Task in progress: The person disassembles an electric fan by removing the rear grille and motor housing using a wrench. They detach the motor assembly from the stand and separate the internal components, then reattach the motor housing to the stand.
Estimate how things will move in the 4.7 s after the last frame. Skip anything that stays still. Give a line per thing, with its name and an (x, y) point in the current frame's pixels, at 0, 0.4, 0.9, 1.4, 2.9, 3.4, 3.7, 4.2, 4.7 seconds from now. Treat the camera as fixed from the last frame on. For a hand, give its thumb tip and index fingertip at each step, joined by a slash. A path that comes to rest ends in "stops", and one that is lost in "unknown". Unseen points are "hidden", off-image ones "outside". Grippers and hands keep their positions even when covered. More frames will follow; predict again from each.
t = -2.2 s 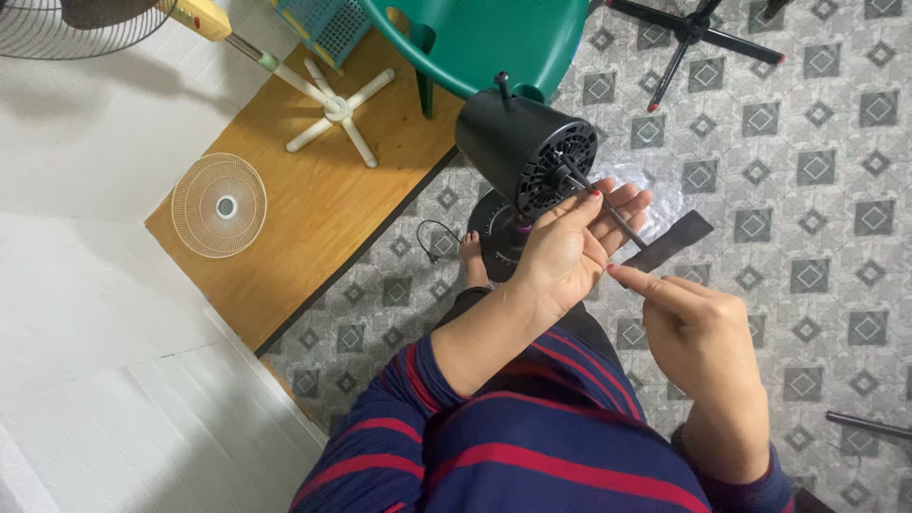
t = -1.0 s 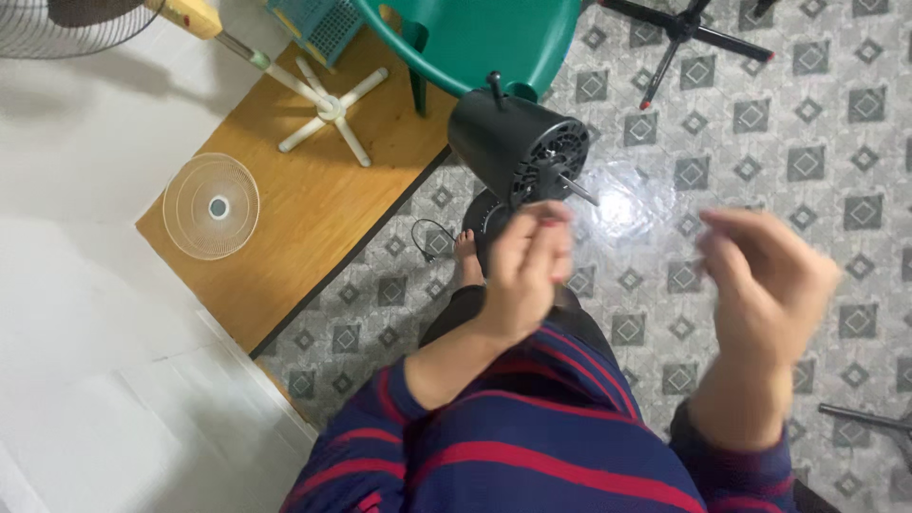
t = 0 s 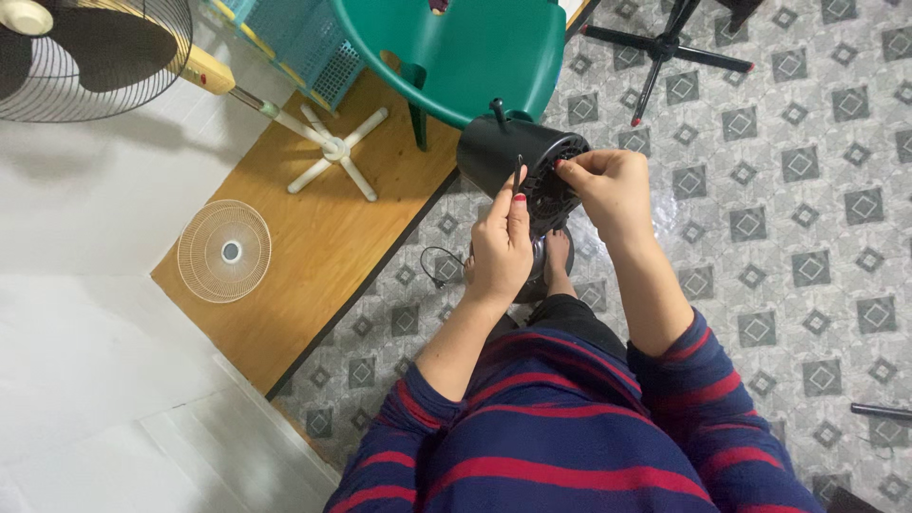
right hand: (561, 163)/(563, 169) (562, 166)/(563, 174) (563, 169)/(568, 167) (570, 174)/(572, 162) (563, 178)/(564, 174) (564, 182)/(567, 175) (564, 183)/(571, 176) (569, 176)/(577, 172) (568, 174)/(571, 181)

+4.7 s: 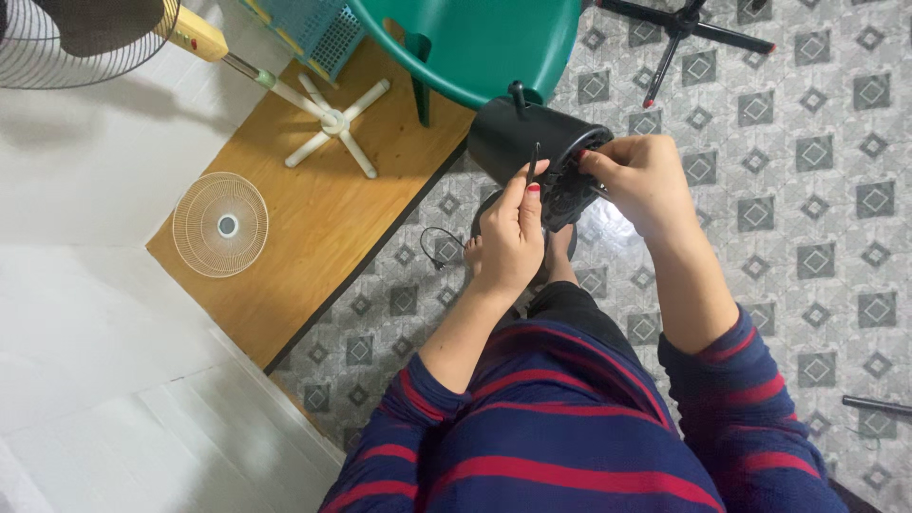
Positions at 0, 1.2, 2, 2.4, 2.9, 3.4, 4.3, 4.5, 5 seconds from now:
small silver screw: hidden hidden hidden hidden hidden (584, 160) (580, 162) (588, 169) (613, 192)
right hand: (584, 157)/(586, 164) (586, 158)/(591, 170) (588, 173)/(593, 165) (589, 172)/(589, 159) (583, 159)/(589, 168) (586, 163)/(587, 165) (585, 168)/(590, 162) (579, 171)/(586, 167) (610, 203)/(617, 196)

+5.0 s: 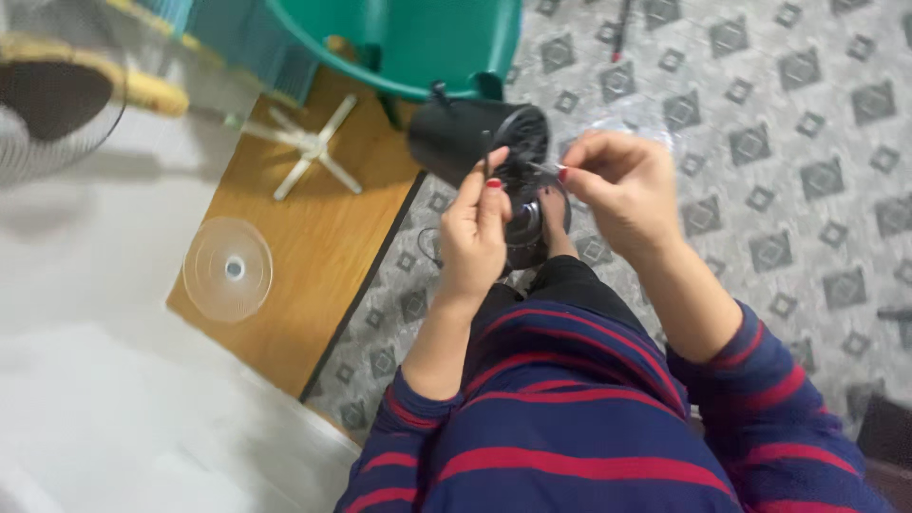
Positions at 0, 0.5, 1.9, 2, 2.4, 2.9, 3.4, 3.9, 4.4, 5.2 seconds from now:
black T-handle wrench: (487, 164) (604, 194) (740, 261) (740, 263) (741, 269) (648, 243) (531, 269) (415, 158) (411, 144) (401, 138)
small silver screw: (559, 168) hidden (764, 482) (765, 483) outside hidden hidden hidden hidden hidden
left hand: (496, 184)/(503, 152) (613, 212)/(629, 189) (778, 240)/(789, 222) (779, 242)/(788, 225) (771, 254)/(787, 243) (653, 210)/(669, 193) (497, 193)/(504, 187) (461, 123)/(447, 118) (461, 117)/(440, 119) (452, 114)/(430, 119)
right hand: (565, 177)/(569, 169) (701, 236)/(650, 221) (757, 489)/(767, 477) (761, 491)/(772, 480) (876, 497)/(892, 498) (630, 296)/(647, 261) (614, 197)/(592, 198) (508, 67)/(522, 42) (501, 70)/(524, 48) (493, 65)/(518, 48)

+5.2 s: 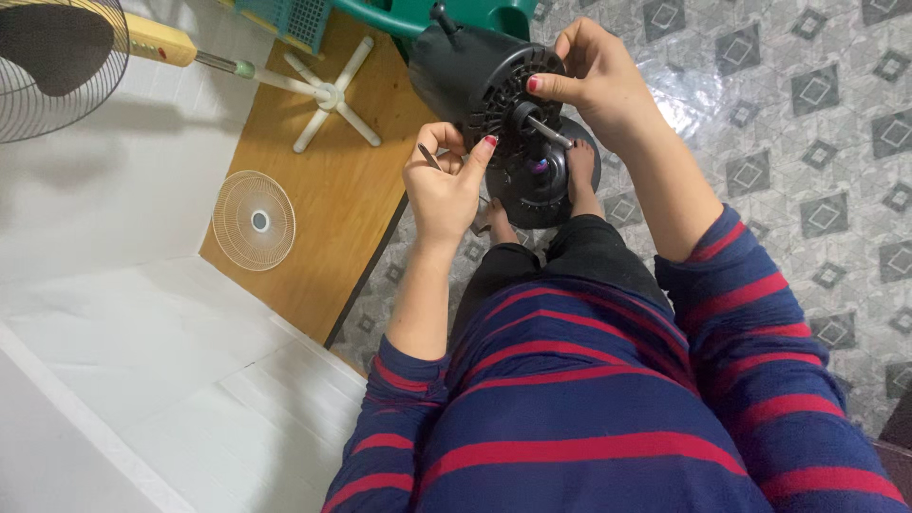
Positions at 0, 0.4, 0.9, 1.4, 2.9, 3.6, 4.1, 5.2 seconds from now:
black T-handle wrench: (436, 165) (422, 178) (543, 261) (611, 177) (569, 194) (554, 194) (558, 179) (590, 198)
left hand: (488, 138)/(465, 143) (455, 146)/(446, 146) (453, 192)/(478, 191) (491, 179)/(492, 36) (518, 163)/(503, 55) (521, 167)/(510, 63) (514, 158)/(491, 62) (549, 168)/(562, 163)
right hand: (531, 82)/(558, 61) (571, 88)/(582, 76) (542, 274)/(539, 261) (610, 183)/(611, 190) (566, 197)/(577, 201) (570, 208)/(565, 194) (587, 193)/(572, 166) (589, 247)/(595, 184)

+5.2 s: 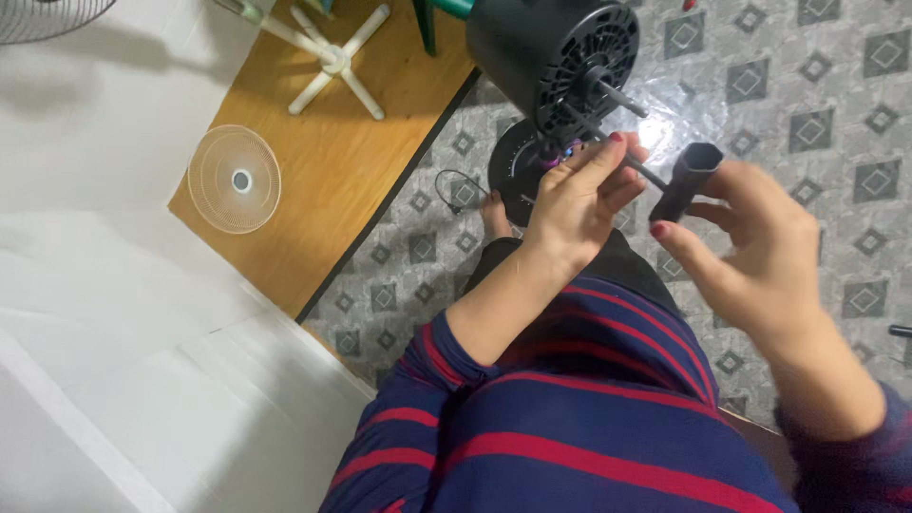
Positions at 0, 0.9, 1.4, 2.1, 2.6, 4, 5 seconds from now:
black T-handle wrench: (656, 181) (656, 176) (653, 188) (653, 182) (656, 185) (641, 192) (649, 184)
small silver screw: (564, 104) (558, 102) (556, 109) (551, 111) (543, 113) (549, 111) hidden
left hand: (607, 147)/(621, 144) (601, 139)/(625, 131) (593, 139)/(616, 136) (584, 134)/(603, 134) (574, 133)/(595, 137) (609, 195)/(626, 206) (636, 168)/(666, 161)
right hand: (656, 228)/(680, 161) (678, 238)/(648, 215) (710, 226)/(701, 169) (698, 265)/(696, 186) (675, 258)/(646, 217) (684, 195)/(682, 167) (647, 259)/(617, 230)

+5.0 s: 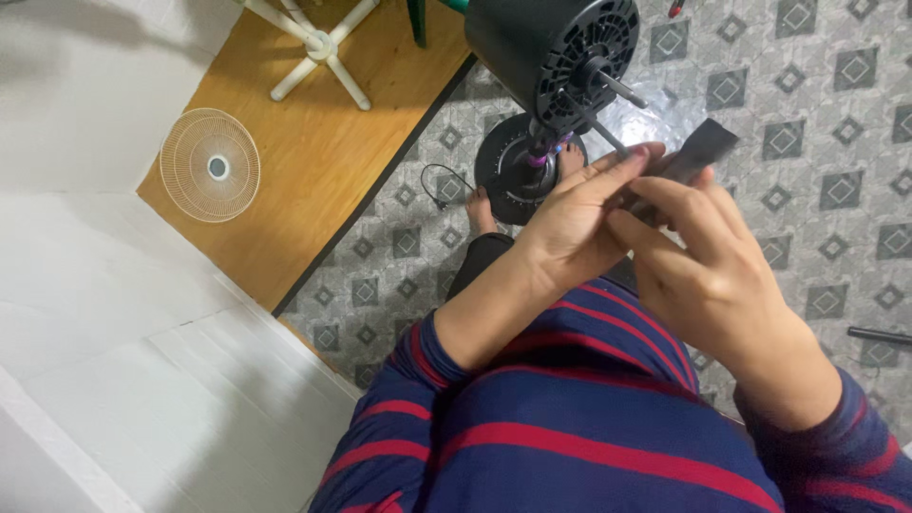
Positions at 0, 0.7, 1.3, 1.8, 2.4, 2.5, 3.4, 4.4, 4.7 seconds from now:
black T-handle wrench: (650, 171) (672, 164) (665, 164) (642, 180) (623, 180) (649, 175) (654, 154) (658, 149) (661, 145)
left hand: (635, 156)/(664, 150) (639, 146)/(703, 145) (604, 156)/(690, 176) (646, 172)/(698, 170) (598, 149)/(666, 169) (590, 161)/(673, 164) (641, 155)/(672, 155) (636, 140)/(662, 137) (636, 137)/(665, 131)
right hand: (647, 247)/(618, 216) (669, 197)/(646, 185) (672, 172)/(711, 124) (655, 218)/(654, 203) (644, 211)/(643, 188) (663, 214)/(645, 193) (684, 193)/(680, 159) (685, 175)/(680, 148) (682, 172)/(739, 144)

